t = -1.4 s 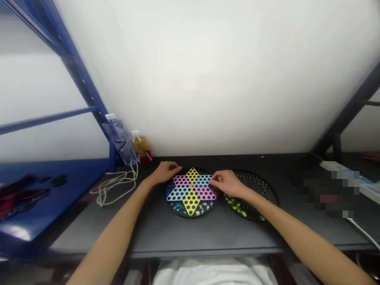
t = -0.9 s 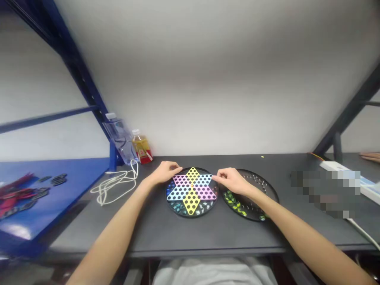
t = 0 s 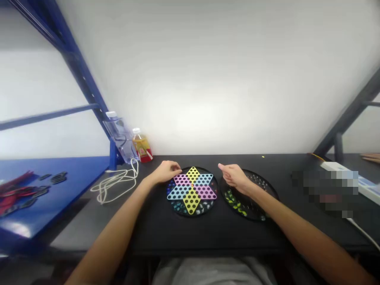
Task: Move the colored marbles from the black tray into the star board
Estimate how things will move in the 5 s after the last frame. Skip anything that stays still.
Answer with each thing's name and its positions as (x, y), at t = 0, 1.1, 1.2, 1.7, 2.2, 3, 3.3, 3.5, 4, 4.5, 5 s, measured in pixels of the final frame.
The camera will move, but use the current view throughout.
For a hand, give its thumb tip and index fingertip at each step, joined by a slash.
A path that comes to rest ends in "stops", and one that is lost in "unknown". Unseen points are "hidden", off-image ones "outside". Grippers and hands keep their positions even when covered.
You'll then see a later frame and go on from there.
right hand: (220, 166)/(230, 176) (226, 160)/(232, 172) (221, 165)/(230, 177) (216, 192)/(215, 194) (218, 177)/(219, 179) (233, 160)/(242, 169) (227, 168)/(239, 174) (226, 171)/(238, 177) (225, 173)/(237, 179) (225, 174)/(233, 180) (225, 173)/(230, 182)

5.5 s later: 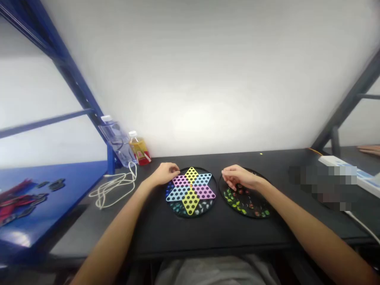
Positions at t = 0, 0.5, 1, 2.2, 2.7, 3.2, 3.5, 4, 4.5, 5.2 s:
bunch of red marbles: (248, 202) (251, 211) stops
left hand: (180, 172)/(179, 172) (179, 172)/(179, 172) (179, 172)/(179, 172) (179, 172)/(179, 172) (179, 172)/(179, 173) (181, 171)/(179, 173) (180, 171)/(179, 172) (170, 173)/(165, 177) (177, 174)/(179, 171) (179, 174)/(177, 176)
right hand: (223, 173)/(227, 181) (228, 174)/(231, 183) (230, 173)/(235, 182) (252, 198)/(257, 202) (247, 198)/(250, 201) (230, 172)/(231, 175) (216, 171)/(216, 174) (218, 172)/(218, 174) (213, 185)/(213, 185) (208, 181)/(210, 183)

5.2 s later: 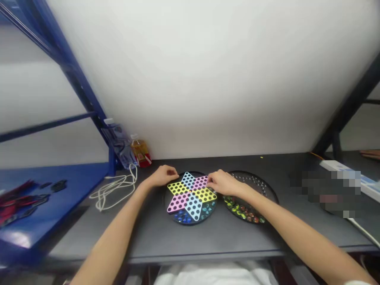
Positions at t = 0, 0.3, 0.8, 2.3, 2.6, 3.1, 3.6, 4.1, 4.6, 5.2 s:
bunch of white marbles: (201, 211) (201, 211) (201, 211) hidden hidden hidden hidden hidden (229, 165) hidden
right hand: (207, 185)/(210, 186) (210, 171)/(212, 174) (210, 174)/(213, 176) (210, 183)/(210, 182) (210, 177)/(212, 178) (225, 157)/(227, 166) (213, 186)/(214, 185) (215, 188)/(214, 188) (227, 156)/(229, 166) (211, 187)/(212, 187)

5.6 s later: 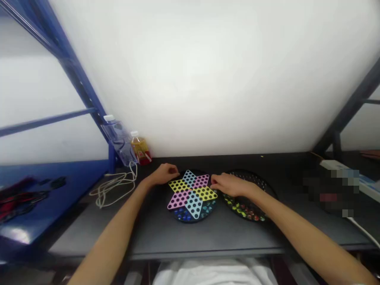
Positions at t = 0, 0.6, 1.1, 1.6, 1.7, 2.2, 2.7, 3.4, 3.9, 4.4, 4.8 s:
bunch of white marbles: hidden hidden hidden (234, 162) (238, 162) (239, 177) (239, 193) (243, 201) (247, 206) stops
right hand: (212, 187)/(215, 187) (223, 158)/(231, 169) (214, 189)/(215, 190) (231, 155)/(230, 160) (236, 152)/(238, 161) (234, 165)/(245, 175) (225, 172)/(234, 183) (227, 169)/(231, 183) (226, 172)/(229, 183) (228, 170)/(231, 181) (231, 165)/(232, 177)

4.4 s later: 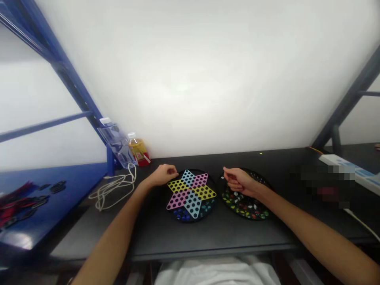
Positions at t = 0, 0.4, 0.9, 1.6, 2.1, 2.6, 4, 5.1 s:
star-shaped Chinese checkers board: (190, 194) (190, 194) (190, 194) (190, 194) (190, 194) (190, 194) (182, 193) (186, 194)
right hand: (226, 169)/(229, 180) (229, 163)/(230, 175) (240, 156)/(239, 168) (232, 160)/(233, 172) (248, 197)/(243, 188) (245, 198)/(242, 188) (215, 182)/(216, 182) (205, 174)/(208, 174)

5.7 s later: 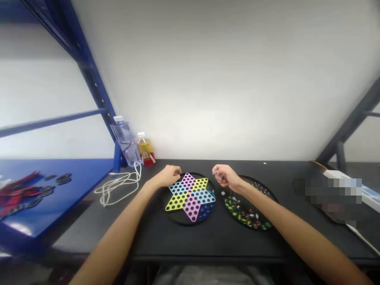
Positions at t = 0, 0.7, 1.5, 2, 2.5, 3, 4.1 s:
bunch of teal marbles: (217, 173) hidden hidden (221, 171) (223, 173) (225, 175) hidden
right hand: (215, 173)/(215, 175) (209, 184)/(211, 185) (212, 190)/(209, 191) (220, 167)/(217, 172) (211, 189)/(212, 190) (218, 166)/(220, 175) (229, 160)/(229, 165)

